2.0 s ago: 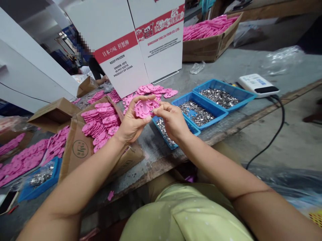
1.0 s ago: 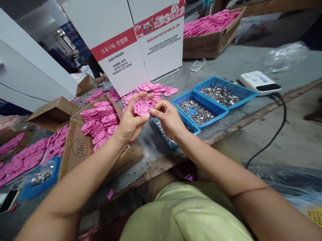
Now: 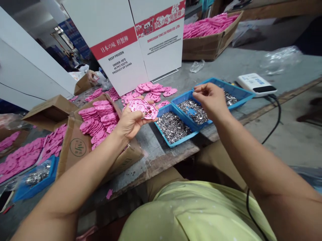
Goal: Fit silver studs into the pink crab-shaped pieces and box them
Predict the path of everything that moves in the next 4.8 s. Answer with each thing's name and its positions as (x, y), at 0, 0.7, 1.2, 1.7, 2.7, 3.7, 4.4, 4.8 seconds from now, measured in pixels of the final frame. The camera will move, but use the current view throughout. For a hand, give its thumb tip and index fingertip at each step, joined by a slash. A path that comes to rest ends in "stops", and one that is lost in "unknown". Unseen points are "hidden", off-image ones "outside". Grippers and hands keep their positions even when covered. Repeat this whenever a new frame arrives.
pink crab-shaped piece: (143, 109) (145, 112) (145, 112) (145, 112) (144, 108) (140, 108) (151, 109) (151, 110)
left hand: (148, 116)/(143, 95) (149, 117)/(150, 108) (150, 118)/(151, 109) (149, 115)/(151, 108) (154, 117)/(145, 108) (153, 117)/(145, 106) (159, 120)/(157, 105) (161, 120)/(159, 108)
right hand: (191, 97)/(190, 95) (193, 111)/(190, 111) (195, 111)/(190, 110) (190, 104)/(190, 104) (156, 118)/(155, 114) (152, 109)/(155, 113) (153, 110)/(159, 114) (155, 112)/(158, 115)

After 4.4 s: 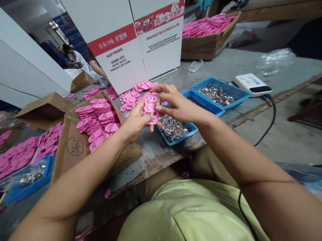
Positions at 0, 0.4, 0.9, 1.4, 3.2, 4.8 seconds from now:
left hand: (159, 118)/(156, 104) (160, 119)/(159, 106) (160, 118)/(158, 105) (159, 121)/(159, 104) (155, 113)/(150, 108) (155, 115)/(151, 109)

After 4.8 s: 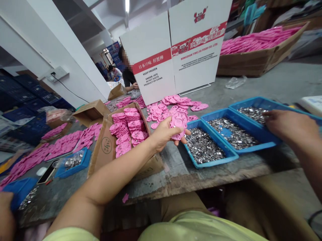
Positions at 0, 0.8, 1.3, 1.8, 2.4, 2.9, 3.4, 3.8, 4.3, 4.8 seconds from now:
pink crab-shaped piece: (178, 124) (178, 125) (178, 125) (177, 124) (178, 125) (178, 125) (172, 120) (173, 120) (169, 118) (174, 119)
left hand: (187, 130)/(182, 123) (186, 130)/(181, 123) (187, 130)/(182, 123) (188, 129)/(182, 122) (186, 130)/(181, 122) (186, 130)/(182, 123) (188, 129)/(175, 120) (189, 130)/(175, 120) (184, 126)/(171, 114) (175, 117)/(180, 110)

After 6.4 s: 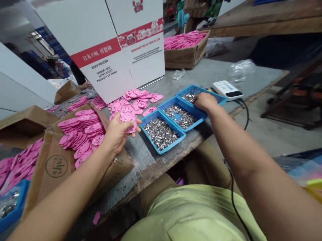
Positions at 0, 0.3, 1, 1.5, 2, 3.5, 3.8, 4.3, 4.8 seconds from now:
left hand: (138, 123)/(131, 115) (139, 123)/(132, 117) (139, 123)/(133, 117) (139, 123)/(132, 117) (140, 124)/(133, 118) (139, 127)/(132, 120) (129, 110)/(133, 113) (135, 121)/(128, 99) (136, 123)/(128, 99)
right hand: (195, 103)/(193, 104) (195, 103)/(195, 103) (195, 104)/(193, 104) (197, 101)/(194, 101) (178, 95)/(180, 93) (136, 122)/(137, 124) (139, 115)/(143, 120) (139, 116)/(144, 120) (137, 117)/(142, 120)

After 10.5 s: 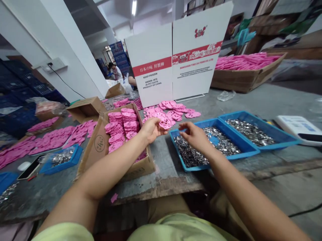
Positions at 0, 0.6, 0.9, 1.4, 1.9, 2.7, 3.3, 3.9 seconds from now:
pink crab-shaped piece: (164, 124) (164, 128) (165, 127) (164, 127) (166, 128) (169, 121) (174, 119) (174, 122)
left hand: (162, 121)/(161, 120) (166, 125)/(168, 122) (167, 127)/(171, 125) (166, 127)/(171, 125) (168, 128)/(170, 125) (180, 132)/(170, 121) (180, 125)/(178, 108) (185, 133)/(180, 109)
right hand: (180, 134)/(177, 128) (187, 145)/(183, 146) (186, 143)/(183, 145) (187, 146)/(183, 147) (184, 139)/(181, 141) (174, 130)/(179, 133) (184, 126)/(186, 131) (179, 127)/(182, 132)

